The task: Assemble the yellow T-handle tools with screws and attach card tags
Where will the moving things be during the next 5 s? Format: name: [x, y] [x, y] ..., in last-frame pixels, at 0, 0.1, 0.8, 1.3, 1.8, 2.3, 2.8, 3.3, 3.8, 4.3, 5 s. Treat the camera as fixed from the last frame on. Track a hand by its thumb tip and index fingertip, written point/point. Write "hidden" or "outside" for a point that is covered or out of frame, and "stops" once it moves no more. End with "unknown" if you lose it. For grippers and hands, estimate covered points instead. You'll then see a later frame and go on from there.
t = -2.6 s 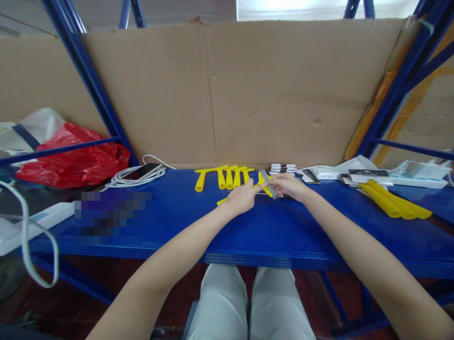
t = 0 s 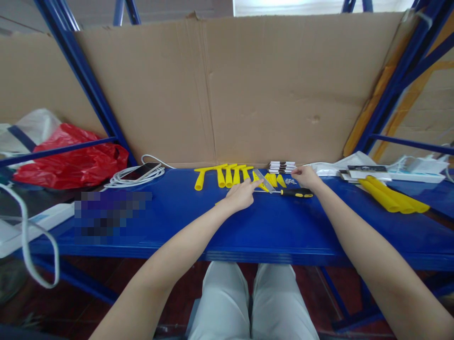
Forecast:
metal scraper blade: [264, 180] [264, 181] [265, 184] [265, 184] [266, 184] [266, 183] [266, 184] [271, 188] stops
yellow plastic clamp plate: [281, 180] [281, 180] [281, 179] [282, 178] [291, 168] [284, 171] [271, 178] [267, 184] stops
right hand: [292, 175]/[289, 175] [293, 177]/[290, 179] [281, 184]/[284, 184] [285, 182]/[288, 181] [294, 162]/[293, 163] [282, 171]/[281, 169] [266, 174]/[272, 177] [261, 180]/[271, 183] [262, 180]/[272, 178] [291, 180]/[290, 182] [291, 185]/[290, 187]

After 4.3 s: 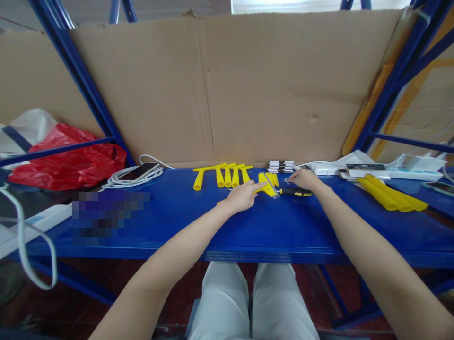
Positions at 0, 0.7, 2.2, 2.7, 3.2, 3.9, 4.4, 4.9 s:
yellow plastic clamp plate: [267, 185] [268, 186] [271, 189] [262, 178] [259, 180] [258, 182] stops
left hand: [256, 193]/[265, 183] [256, 194]/[265, 183] [258, 193]/[270, 186] [252, 188]/[259, 175] [249, 190]/[253, 174] stops
right hand: [290, 180]/[289, 181] [290, 184]/[289, 186] [266, 179]/[267, 176] [263, 179]/[264, 172] [259, 183]/[256, 178] [257, 182]/[255, 173] [280, 174]/[276, 171] unknown

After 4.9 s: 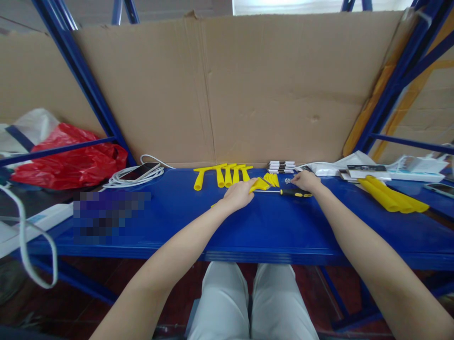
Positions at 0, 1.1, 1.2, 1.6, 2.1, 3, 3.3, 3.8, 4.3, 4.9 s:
yellow plastic clamp plate: [261, 184] [261, 184] [261, 185] [256, 178] [251, 173] stops
left hand: [250, 192]/[256, 177] [250, 192]/[256, 178] [250, 192]/[257, 178] [252, 188]/[257, 175] [256, 185]/[251, 182] stops

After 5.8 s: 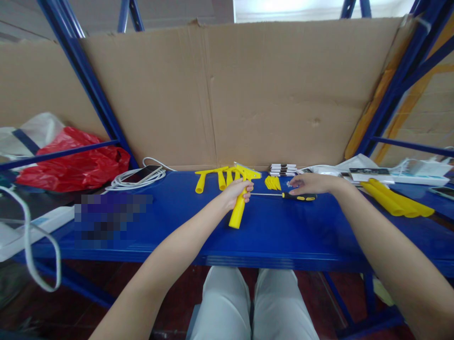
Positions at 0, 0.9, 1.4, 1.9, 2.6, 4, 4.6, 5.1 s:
yellow plastic clamp plate: [246, 174] [244, 174] [244, 176] [244, 176] [245, 176] [238, 173] stops
black and yellow screwdriver: [287, 195] [310, 164] [318, 166] [314, 165] [314, 165] [302, 159] [299, 161] hidden
left hand: [255, 184]/[249, 181] [250, 186]/[246, 182] [252, 188]/[247, 184] [254, 190]/[248, 184] [252, 189]/[249, 185] [244, 185]/[243, 183] [242, 185]/[241, 181] [242, 184]/[240, 180]
right hand: [289, 194]/[290, 189] [333, 140]/[335, 148] [350, 153]/[346, 156] [348, 152]/[346, 155] [349, 152]/[346, 155] [342, 148]/[330, 151] [339, 150]/[329, 153] unknown

